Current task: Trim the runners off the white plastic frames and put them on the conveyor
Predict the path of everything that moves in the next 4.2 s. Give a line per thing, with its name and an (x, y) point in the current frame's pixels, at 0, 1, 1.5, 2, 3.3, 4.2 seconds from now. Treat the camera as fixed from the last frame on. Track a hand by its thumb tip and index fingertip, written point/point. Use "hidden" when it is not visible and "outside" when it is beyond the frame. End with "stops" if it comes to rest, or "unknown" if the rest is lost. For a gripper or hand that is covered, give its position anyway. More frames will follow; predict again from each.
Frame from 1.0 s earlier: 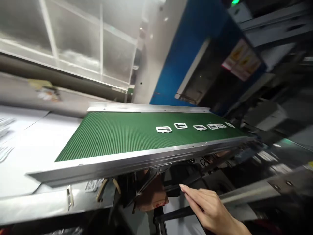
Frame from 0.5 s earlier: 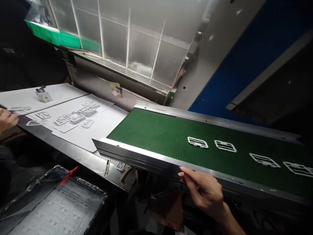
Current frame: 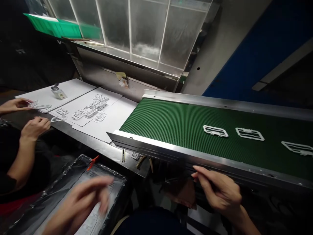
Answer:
white plastic frame: hidden (123, 168) (113, 195) (112, 209) (125, 213) outside
cutting pliers with tan handles: (144, 161) (140, 161) hidden hidden (140, 187) (143, 220)
right hand: (200, 177)/(195, 168) (139, 167)/(149, 158) unknown

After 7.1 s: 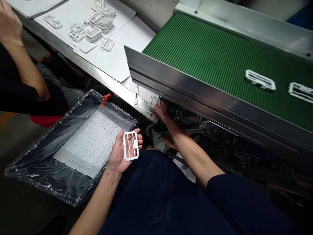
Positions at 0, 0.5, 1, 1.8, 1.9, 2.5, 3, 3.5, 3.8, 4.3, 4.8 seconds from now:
white plastic frame: (131, 146) (131, 145) (130, 147) (118, 145) (121, 147) (122, 149) (128, 162) (125, 159) (128, 161) (115, 154) hidden
white plastic frame: (153, 101) (152, 101) (151, 100) (142, 126) (142, 131) (146, 138) (147, 129) (144, 133) (146, 133) (144, 139) (148, 165)
cutting pliers with tan handles: (159, 102) (157, 100) (154, 98) (159, 124) (159, 128) (163, 128) (164, 118) (164, 124) (165, 125) (160, 130) (160, 161)
left hand: (125, 131)/(140, 130) (123, 131)/(138, 129) (120, 131)/(138, 129) (126, 132)/(125, 128) (129, 130)/(128, 129) (133, 131)/(130, 132) (137, 143)/(137, 143) (132, 143)/(132, 144) (135, 144)/(134, 143) (129, 145)/(130, 146) (139, 157)/(140, 163)

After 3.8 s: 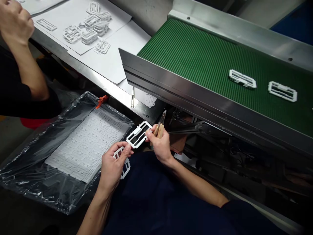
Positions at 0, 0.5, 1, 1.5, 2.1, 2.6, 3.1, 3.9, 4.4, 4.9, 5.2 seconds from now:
white plastic frame: (123, 164) (108, 157) hidden hidden hidden hidden (141, 164) (143, 162) (143, 162) (143, 157) (147, 150)
white plastic frame: (139, 134) (135, 140) (144, 168) (151, 172) (156, 175) (157, 177) (148, 160) (148, 161) (148, 161) (148, 156) (152, 147)
cutting pliers with tan handles: (160, 127) (156, 132) (156, 163) (170, 158) (171, 159) (172, 161) (177, 143) (170, 147) (172, 147) (174, 136) (166, 141)
left hand: (130, 146)/(129, 145) (124, 147)/(125, 149) (134, 160)/(135, 165) (151, 160)/(152, 167) (151, 160)/(150, 167) (157, 162)/(152, 168) (151, 143)/(158, 145) (146, 141)/(157, 146) (150, 142)/(159, 146) (146, 135)/(157, 141) (149, 129)/(156, 129)
right hand: (147, 131)/(152, 131) (143, 138)/(148, 137) (155, 173)/(155, 165) (179, 162)/(169, 154) (181, 162)/(178, 155) (184, 160)/(184, 158) (180, 149)/(182, 147) (179, 149)/(175, 145) (181, 150)/(179, 149) (169, 142)/(175, 145) (158, 150)/(162, 148)

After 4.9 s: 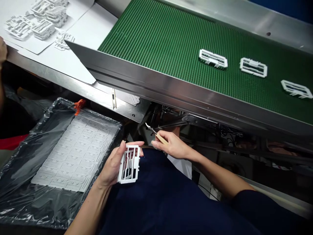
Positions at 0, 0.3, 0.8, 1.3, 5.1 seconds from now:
white plastic frame: (125, 166) (129, 157) (130, 156) (134, 148) hidden
white plastic frame: (130, 164) (135, 152) (140, 146) (132, 153) hidden
cutting pliers with tan handles: (158, 136) (149, 143) (156, 135) (151, 138) hidden
left hand: (126, 141)/(141, 144) (129, 133)/(138, 131) (131, 130)/(142, 134) (125, 127)/(137, 130) unknown
right hand: (153, 143)/(161, 145) (141, 155)/(146, 151) (147, 152)/(151, 145) (142, 157)/(147, 148) unknown

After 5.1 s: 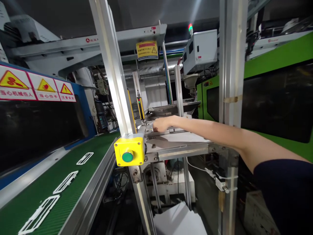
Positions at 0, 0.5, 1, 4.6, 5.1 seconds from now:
right hand: (159, 131)/(159, 133) (157, 154)/(158, 155) (167, 217)/(165, 212) unknown

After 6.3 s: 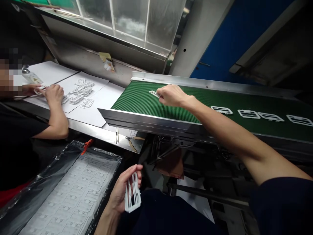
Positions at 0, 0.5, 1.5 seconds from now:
white plastic frame: (132, 195) (135, 191) (130, 188)
white plastic frame: (156, 94) (147, 161) (149, 167)
left hand: (138, 166)/(142, 167) (140, 167)/(141, 168) (140, 167)/(140, 173)
right hand: (161, 99)/(159, 100) (154, 161)/(152, 158) (159, 155)/(157, 159)

